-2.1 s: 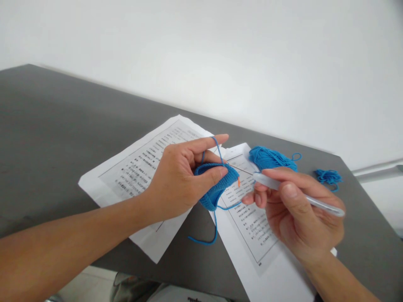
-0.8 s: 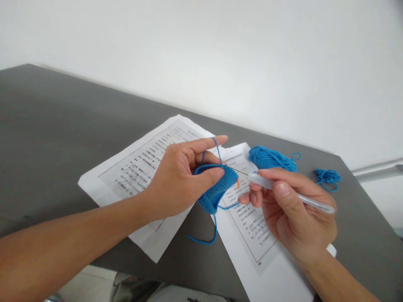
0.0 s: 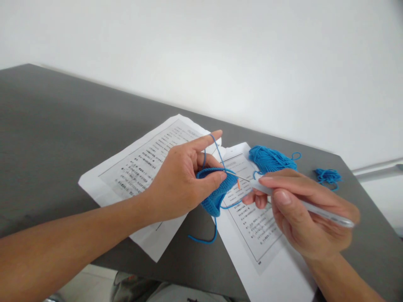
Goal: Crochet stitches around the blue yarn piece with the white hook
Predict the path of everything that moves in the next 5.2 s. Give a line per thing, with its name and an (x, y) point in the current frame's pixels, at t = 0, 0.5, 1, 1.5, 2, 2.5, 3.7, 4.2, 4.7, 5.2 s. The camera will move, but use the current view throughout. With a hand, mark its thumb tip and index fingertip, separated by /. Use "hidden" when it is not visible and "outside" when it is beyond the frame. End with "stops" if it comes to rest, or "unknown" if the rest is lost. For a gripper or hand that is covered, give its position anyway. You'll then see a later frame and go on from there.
white crochet hook: (290, 198) (283, 203) (259, 211) (253, 214) (243, 216) (244, 211) (247, 208) (247, 208) (289, 199) (265, 183)
round blue crochet piece: (215, 190) (215, 185) (221, 190) (220, 197) (217, 195) (214, 188) (212, 195) (211, 194) (210, 192) (218, 190)
left hand: (232, 176)/(217, 133) (229, 170)/(215, 128) (231, 177)/(220, 134) (247, 175)/(223, 140) (241, 179)/(222, 136) (232, 176)/(219, 135) (229, 180)/(228, 148) (226, 180)/(228, 150) (225, 182)/(232, 151) (234, 174)/(230, 140)
right hand: (271, 192)/(266, 181) (259, 194)/(255, 180) (239, 200)/(233, 185) (241, 204)/(223, 192) (243, 218)/(217, 195) (252, 228)/(227, 201) (273, 240)/(232, 220) (268, 239)/(234, 216) (270, 192)/(262, 183) (265, 177)/(253, 168)

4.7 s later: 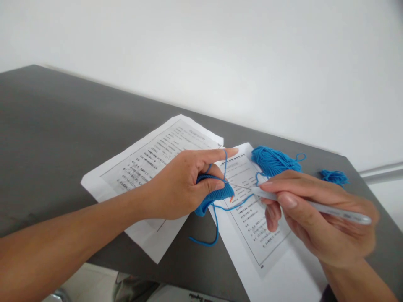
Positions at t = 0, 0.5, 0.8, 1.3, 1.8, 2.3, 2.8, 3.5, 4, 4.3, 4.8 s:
white crochet hook: (296, 202) (270, 185) (273, 193) (247, 218) (274, 217) (287, 214) (286, 219) (285, 223) (284, 230) (289, 220) (277, 206)
round blue crochet piece: (212, 193) (220, 191) (222, 191) (219, 193) (212, 201) (209, 197) (203, 195) (197, 201) (195, 202) stops
left hand: (228, 183)/(235, 151) (237, 175)/(233, 141) (241, 176)/(230, 144) (244, 175)/(233, 141) (243, 182)/(238, 144) (235, 183)/(236, 154) (225, 182)/(233, 161) (222, 188)/(232, 176) (219, 192)/(228, 184) stops
right hand: (275, 195)/(267, 185) (270, 178)/(257, 169) (257, 184)/(253, 172) (232, 196)/(226, 172) (250, 206)/(253, 193) (261, 205)/(260, 190) (265, 208)/(260, 198) (266, 215)/(262, 201) (269, 221)/(260, 215) (264, 218)/(259, 204) (263, 208)/(255, 194)

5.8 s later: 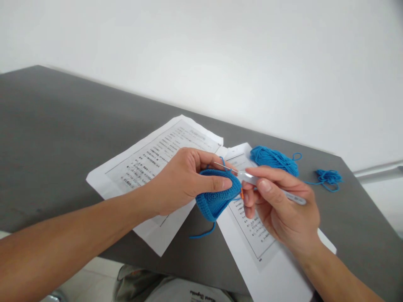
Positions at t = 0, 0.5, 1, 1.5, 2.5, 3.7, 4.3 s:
white crochet hook: (259, 182) (263, 182) (273, 189) (283, 196) (260, 200) (240, 200) (247, 197)
round blue crochet piece: (217, 195) (220, 198) (218, 197) (216, 196) (214, 177) (216, 184) (212, 175)
left hand: (242, 187)/(239, 178) (245, 190)/(238, 157) (242, 194)/(236, 153) (238, 193)/(232, 152) (230, 172)/(229, 146) (235, 173)/(228, 146) (220, 172)/(230, 160)
right hand: (261, 184)/(255, 170) (260, 182)/(254, 169) (261, 189)/(257, 175) (263, 195)/(261, 182) (242, 198)/(235, 177) (244, 213)/(227, 187) (265, 216)/(233, 199)

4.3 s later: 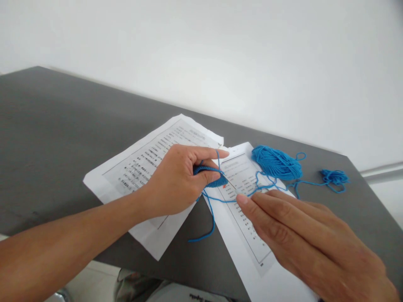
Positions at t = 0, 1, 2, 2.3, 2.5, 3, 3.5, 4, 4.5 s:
white crochet hook: (247, 203) (254, 197) (257, 205) (263, 211) (264, 211) (256, 203) (280, 210) (255, 210) (284, 213)
round blue crochet piece: (211, 178) (215, 187) (209, 188) (207, 187) (204, 187) (197, 185) (195, 188) (194, 189) (195, 192)
left hand: (219, 174)/(229, 162) (233, 173)/(231, 151) (239, 174)/(232, 152) (235, 177)/(233, 158) (228, 173)/(231, 161) (220, 177)/(223, 173) (217, 183)/(222, 178) (214, 183)/(219, 183) (217, 190)/(221, 189)
right hand: (266, 223)/(231, 204) (240, 188)/(231, 181) (243, 200)/(232, 186) (249, 199)/(239, 187) (257, 203)/(242, 194) (272, 216)/(240, 199) (263, 206)/(252, 192) (271, 221)/(259, 193) (262, 211)/(261, 195)

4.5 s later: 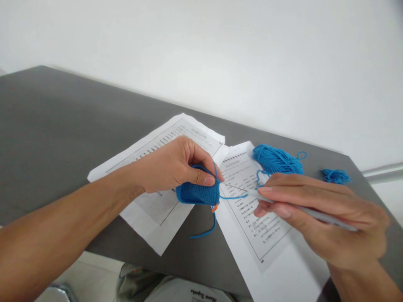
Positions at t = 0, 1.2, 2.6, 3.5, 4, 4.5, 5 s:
white crochet hook: (286, 206) (262, 179) (260, 175) (257, 173) (259, 173) (260, 172) (276, 172)
round blue crochet piece: (198, 187) (221, 185) (227, 185) (228, 183) (229, 182) (229, 180) (240, 174)
left hand: (220, 186)/(224, 185) (242, 197)/(231, 185) (241, 190)/(236, 180) (236, 185)/(234, 167) (243, 194)/(237, 162) (239, 198)/(234, 148) (236, 174)/(230, 153)
right hand: (264, 205)/(263, 188) (252, 174)/(248, 165) (242, 176)/(243, 163) (237, 182)/(244, 161) (240, 181)/(247, 162) (241, 178)/(246, 162) (251, 172)/(265, 159)

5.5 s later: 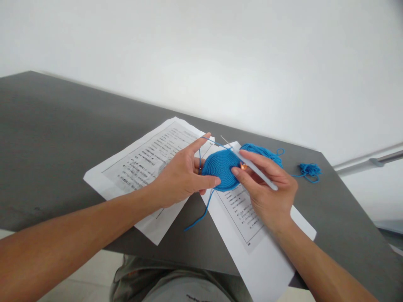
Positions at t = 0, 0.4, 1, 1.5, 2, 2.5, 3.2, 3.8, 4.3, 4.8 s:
white crochet hook: (249, 164) (247, 163) (251, 161) (239, 172) (234, 177) (221, 155) (203, 141) stops
round blue crochet piece: (222, 169) (221, 169) (225, 167) (216, 185) (218, 194) (218, 179) (215, 177) (221, 169) (224, 165) (220, 166)
left hand: (225, 183)/(208, 135) (220, 180)/(211, 138) (217, 159)/(218, 154) (223, 181)/(222, 173) (219, 184)/(220, 175) (215, 165)/(210, 181) (214, 157)/(208, 172) (219, 168)/(214, 165) (212, 163)/(215, 160) (214, 171)/(225, 160)
right hand: (233, 167)/(240, 154) (231, 167)/(238, 154) (235, 166)/(244, 152) (225, 179)/(229, 164) (225, 181)/(224, 170) (234, 166)/(225, 161) (224, 175)/(222, 169) (232, 167)/(231, 167) (225, 171)/(237, 181) (216, 182)/(226, 181)

